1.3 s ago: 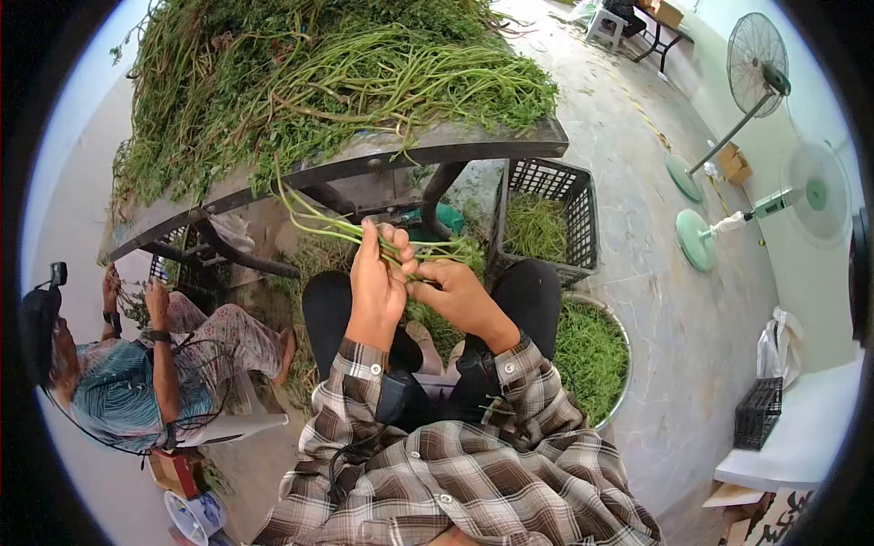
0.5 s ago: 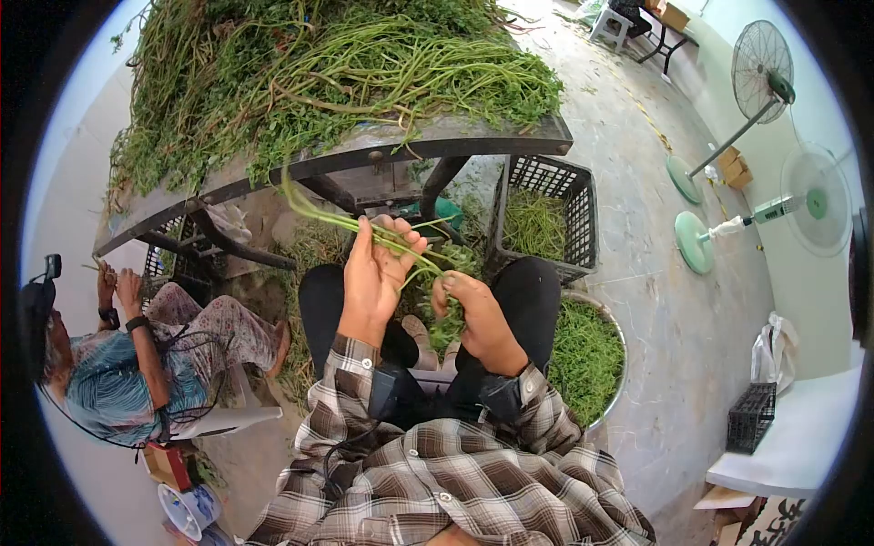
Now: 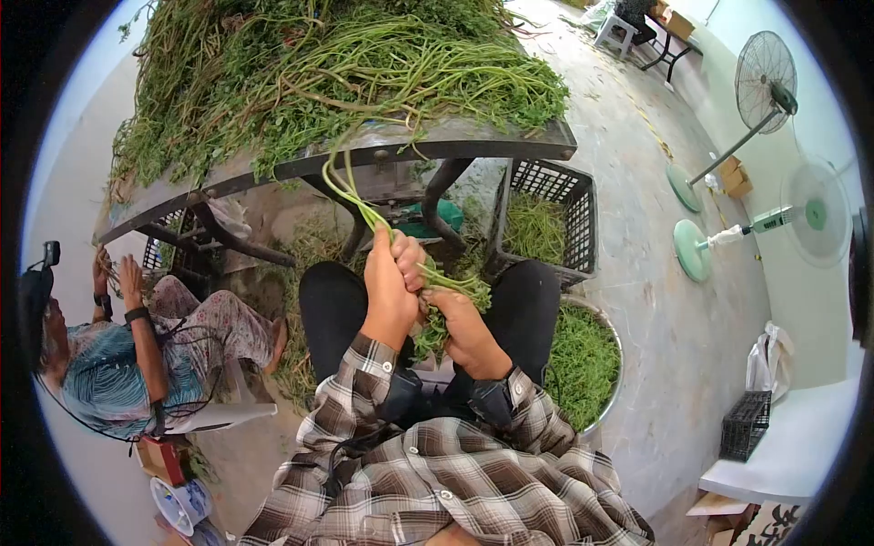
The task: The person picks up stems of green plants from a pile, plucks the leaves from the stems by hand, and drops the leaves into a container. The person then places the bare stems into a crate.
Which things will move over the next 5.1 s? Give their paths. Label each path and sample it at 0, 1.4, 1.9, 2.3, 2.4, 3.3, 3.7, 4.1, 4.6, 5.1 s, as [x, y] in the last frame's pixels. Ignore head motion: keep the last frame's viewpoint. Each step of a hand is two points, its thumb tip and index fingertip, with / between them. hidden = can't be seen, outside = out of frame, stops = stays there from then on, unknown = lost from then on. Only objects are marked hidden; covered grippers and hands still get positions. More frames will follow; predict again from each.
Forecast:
bunch of long green stems: [389, 239] [365, 226] [353, 227] [367, 224] [356, 218] [374, 209] [415, 217] [424, 215] [328, 227] [280, 227]
handful of plucked leaves: hidden hidden hidden hidden hidden [454, 271] [513, 270] [563, 270] [613, 269] [641, 347]
small leafy sprig: hidden hidden hidden hidden hidden hidden hidden hidden [432, 255] [412, 233]
left hand: [378, 221]/[398, 251] [333, 202]/[354, 239] [331, 206]/[357, 252] [357, 208]/[375, 262] [350, 213]/[371, 263] [397, 217]/[422, 213] [435, 242]/[439, 268] [440, 248]/[441, 275] [340, 220]/[351, 250] [288, 212]/[311, 241]
right hand: [426, 292]/[415, 295] [479, 324]/[483, 316] [496, 242]/[476, 235] [424, 284]/[428, 273] [450, 256]/[451, 249] [468, 246]/[464, 252] [439, 259]/[439, 259] [461, 239]/[460, 233] [631, 271]/[618, 272] [644, 354]/[641, 351]

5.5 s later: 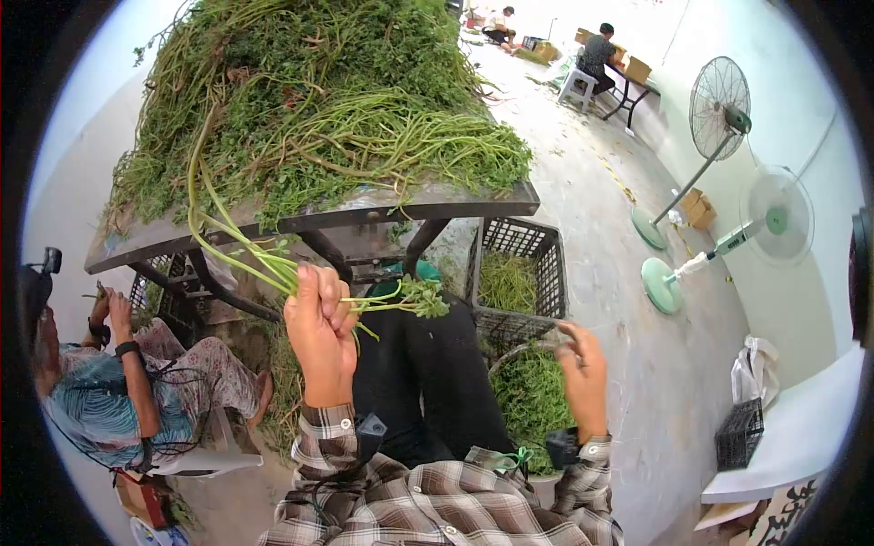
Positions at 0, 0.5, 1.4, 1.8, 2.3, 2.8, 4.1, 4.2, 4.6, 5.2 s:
bunch of long green stems: [294, 277] [249, 316] [197, 301] [252, 266] [344, 234] [356, 255] [345, 286] [353, 277] [453, 210] [362, 272]
small leafy sprig: [423, 298] [402, 274] [379, 250] [476, 306] hidden hidden hidden hidden hidden hidden
left hand: [298, 262]/[320, 296] [261, 308]/[278, 343] [213, 289]/[234, 318] [259, 260]/[276, 287] [365, 242]/[370, 269] [378, 288]/[386, 318] [329, 321]/[349, 345] [329, 328]/[345, 355] [235, 337]/[243, 368] [354, 302]/[353, 304]
right hand: [559, 353]/[562, 329] [356, 377]/[351, 338] [366, 247]/[370, 269] [472, 256]/[468, 272] [567, 344]/[568, 337] [363, 272]/[358, 270] [351, 271]/[357, 277] [366, 254]/[372, 261] [448, 191]/[443, 206] [358, 270]/[355, 285]

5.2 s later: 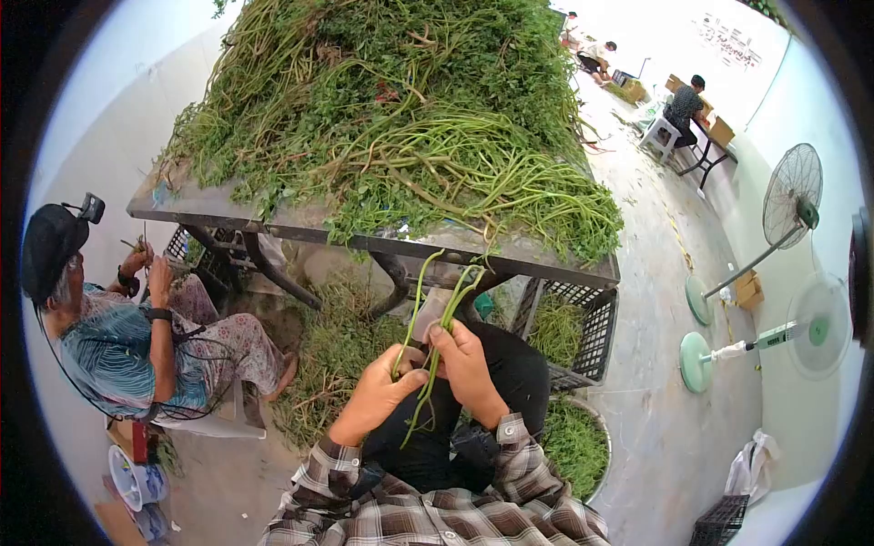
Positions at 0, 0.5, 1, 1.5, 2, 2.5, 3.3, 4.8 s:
bunch of long green stems: [440, 330] [428, 338] [423, 340] [408, 343] [314, 318] [443, 347] [621, 367] hidden
left hand: [429, 368]/[423, 360] [426, 373]/[415, 380] [400, 356]/[403, 374] [377, 363]/[380, 374] [293, 349]/[298, 360] [409, 389]/[408, 402] [391, 363]/[396, 379] [353, 348]/[358, 342]
right hand: [435, 326]/[428, 339] [430, 340]/[423, 351] [435, 343]/[430, 349] [431, 365]/[439, 362] [624, 298]/[610, 300] [455, 341]/[432, 320] [655, 356]/[639, 359] [577, 356]/[571, 352]

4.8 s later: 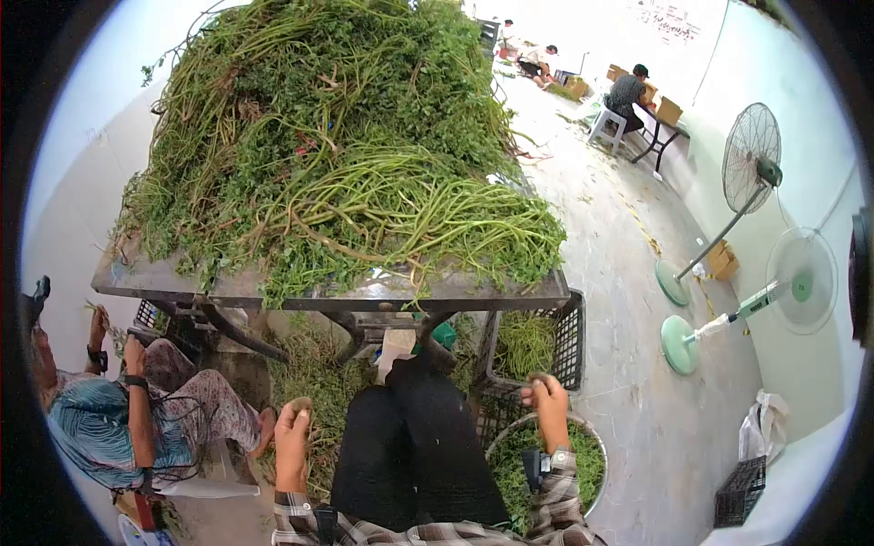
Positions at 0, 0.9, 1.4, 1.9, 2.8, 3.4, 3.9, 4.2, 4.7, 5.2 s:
leafy plant with thick brownish stalk: [376, 261] [381, 249] [367, 242] [375, 251] [385, 256] [385, 256] [379, 246] [380, 246] [397, 240] [406, 253]
left hand: [304, 409]/[309, 402] [352, 312]/[362, 297] [377, 240]/[378, 228] [392, 254]/[389, 248] [380, 257]/[380, 253] [386, 258]/[384, 252] [392, 252]/[388, 246] [395, 249]/[391, 246] [380, 242]/[384, 246] [378, 240]/[383, 247]
right hand: [537, 381]/[531, 378] [420, 234]/[408, 226] [396, 232]/[387, 221] [404, 221]/[395, 219] [463, 188]/[475, 182] [452, 199]/[454, 189] [398, 175]/[398, 170] [406, 172]/[406, 166] [483, 143]/[488, 136] [470, 259]/[474, 231]

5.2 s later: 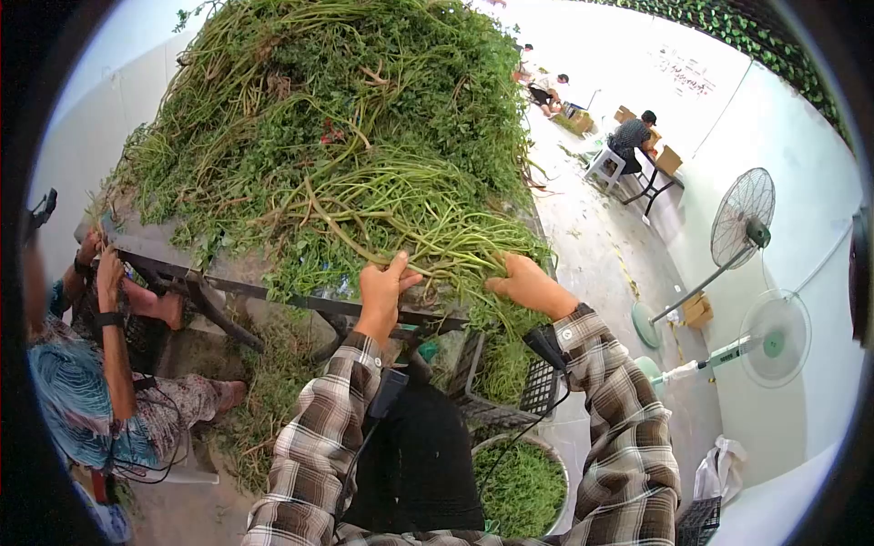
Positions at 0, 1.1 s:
leafy plant with thick brownish stalk: [423, 266] [420, 247]
left hand: [403, 250]/[404, 257] [428, 254]/[432, 257]
right hand: [488, 283]/[493, 256] [470, 224]/[484, 213]

